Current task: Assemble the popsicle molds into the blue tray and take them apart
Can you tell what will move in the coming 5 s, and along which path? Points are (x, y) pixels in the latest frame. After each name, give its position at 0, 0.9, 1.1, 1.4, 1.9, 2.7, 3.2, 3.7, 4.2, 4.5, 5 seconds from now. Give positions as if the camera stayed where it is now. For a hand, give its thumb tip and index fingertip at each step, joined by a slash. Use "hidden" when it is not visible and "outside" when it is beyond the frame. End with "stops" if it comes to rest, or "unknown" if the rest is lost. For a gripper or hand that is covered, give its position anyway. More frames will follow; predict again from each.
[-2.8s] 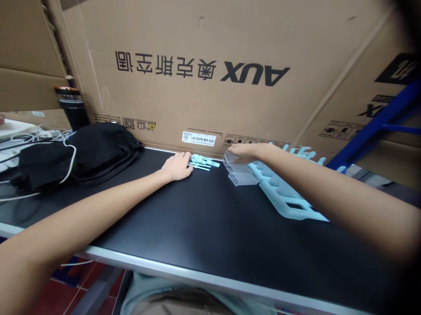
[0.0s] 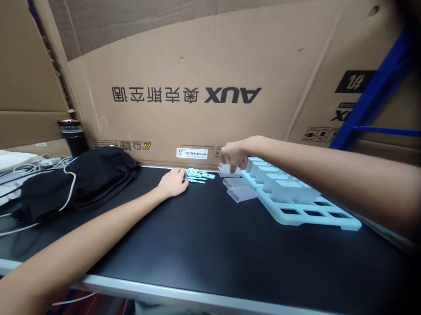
clear popsicle mold: hidden hidden hidden hidden hidden (310, 191) (310, 191) (266, 177) (232, 166) (215, 160) (204, 158)
blue popsicle stick lid: hidden hidden hidden hidden hidden (319, 179) (319, 179) (264, 172) (226, 168) (207, 166) (203, 173)

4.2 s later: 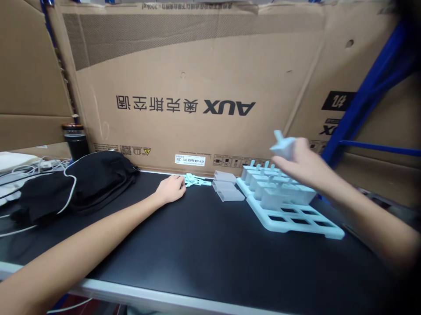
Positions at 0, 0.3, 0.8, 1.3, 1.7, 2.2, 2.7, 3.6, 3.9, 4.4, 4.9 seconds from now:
clear popsicle mold: (228, 174) (212, 168) (202, 165) (199, 176) (202, 163) (226, 181) (227, 180) (230, 183) stops
blue popsicle stick lid: (222, 176) (205, 173) (201, 180) hidden hidden hidden hidden hidden hidden hidden hidden
left hand: (184, 187)/(183, 187) (185, 185)/(184, 183) (185, 185)/(183, 181) (187, 186)/(186, 180) (188, 187)/(188, 180) (208, 194)/(209, 188) (218, 198)/(218, 196) (219, 198)/(224, 197) (220, 188)/(233, 181) (223, 189)/(231, 184) (187, 186)/(190, 183)

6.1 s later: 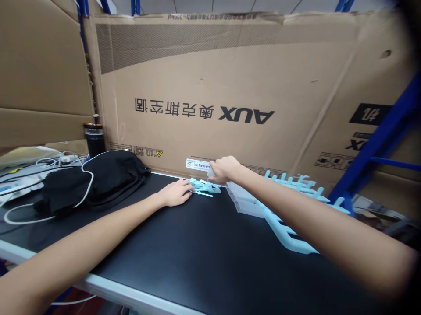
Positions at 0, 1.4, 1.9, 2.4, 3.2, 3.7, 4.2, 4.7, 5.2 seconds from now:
clear popsicle mold: (212, 172) (248, 196) stops
clear popsicle mold: (334, 215) (334, 215) (334, 215) (339, 200) (203, 187) hidden hidden hidden hidden
blue popsicle stick lid: (341, 205) (341, 205) (340, 204) (349, 184) (211, 183) hidden hidden hidden (216, 196)
left hand: (191, 193)/(195, 193) (243, 221)/(244, 219) (278, 241)/(285, 238) (299, 224)/(284, 197) (212, 186)/(208, 185) (208, 196)/(207, 189) (207, 195)/(210, 191) (208, 197)/(208, 191) (207, 191)/(204, 185)
right hand: (209, 179)/(214, 167) (315, 215)/(334, 227) (317, 213)/(331, 219) (316, 203)/(335, 208) unknown

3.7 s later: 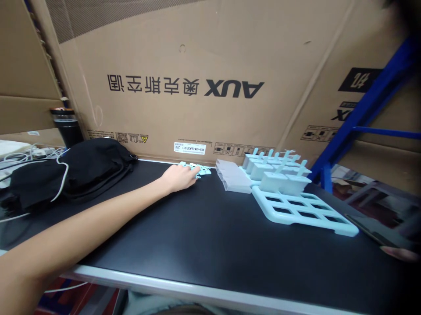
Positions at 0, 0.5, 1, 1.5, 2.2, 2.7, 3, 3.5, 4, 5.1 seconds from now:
clear popsicle mold: hidden hidden hidden hidden (196, 177) (195, 178) (196, 177) (199, 185) (205, 178) hidden
blue popsicle stick lid: hidden hidden hidden (204, 177) (201, 176) (204, 180) (204, 182) (206, 180) (207, 166) hidden
left hand: (196, 178)/(195, 171) (195, 178)/(198, 173) (196, 179)/(196, 173) (195, 174)/(191, 168) (199, 182)/(200, 169) (197, 182)/(198, 171) (193, 182)/(195, 175) (197, 190)/(196, 184) (199, 192)/(201, 181) (208, 195)/(207, 183)

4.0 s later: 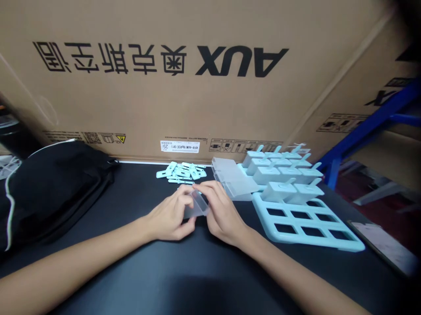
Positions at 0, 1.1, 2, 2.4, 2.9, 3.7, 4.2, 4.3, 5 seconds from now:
clear popsicle mold: (197, 206) hidden (179, 174) (177, 183) (176, 182) (176, 182) (146, 160) (137, 165) (130, 170)
clear popsicle mold: (305, 194) (305, 194) (302, 193) (300, 193) (261, 179) (202, 157) (204, 174) (198, 179) (188, 177)
blue popsicle stick lid: (311, 186) (311, 186) (309, 184) (308, 182) (261, 180) (197, 177) hidden hidden hidden
left hand: (191, 218)/(192, 209) (202, 219)/(201, 202) (175, 180)/(176, 166) (190, 216)/(200, 214) (187, 201)/(191, 190) (181, 188)/(175, 178) (147, 165)/(143, 161) (138, 167)/(135, 162) (124, 167)/(131, 164)
right hand: (209, 206)/(194, 188) (180, 228)/(184, 189) (321, 168)/(340, 157) (283, 197)/(299, 192) unknown

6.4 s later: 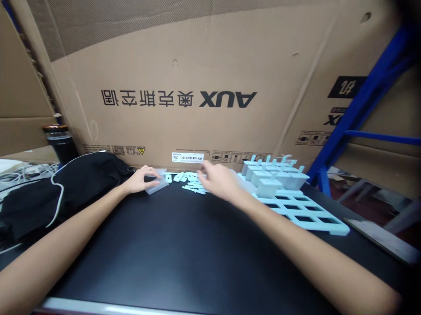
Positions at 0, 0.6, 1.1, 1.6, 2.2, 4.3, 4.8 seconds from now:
left hand: (160, 183)/(161, 180) (154, 174)/(157, 175) (173, 179)/(176, 175) (236, 200)/(242, 189) (236, 199)/(235, 188) (236, 200)/(233, 188) (288, 202)/(268, 179)
right hand: (202, 172)/(202, 171) (276, 185)/(274, 188) (258, 193)/(275, 198) (260, 193)/(275, 198) (259, 192)/(277, 200) (325, 228)/(329, 226) unknown

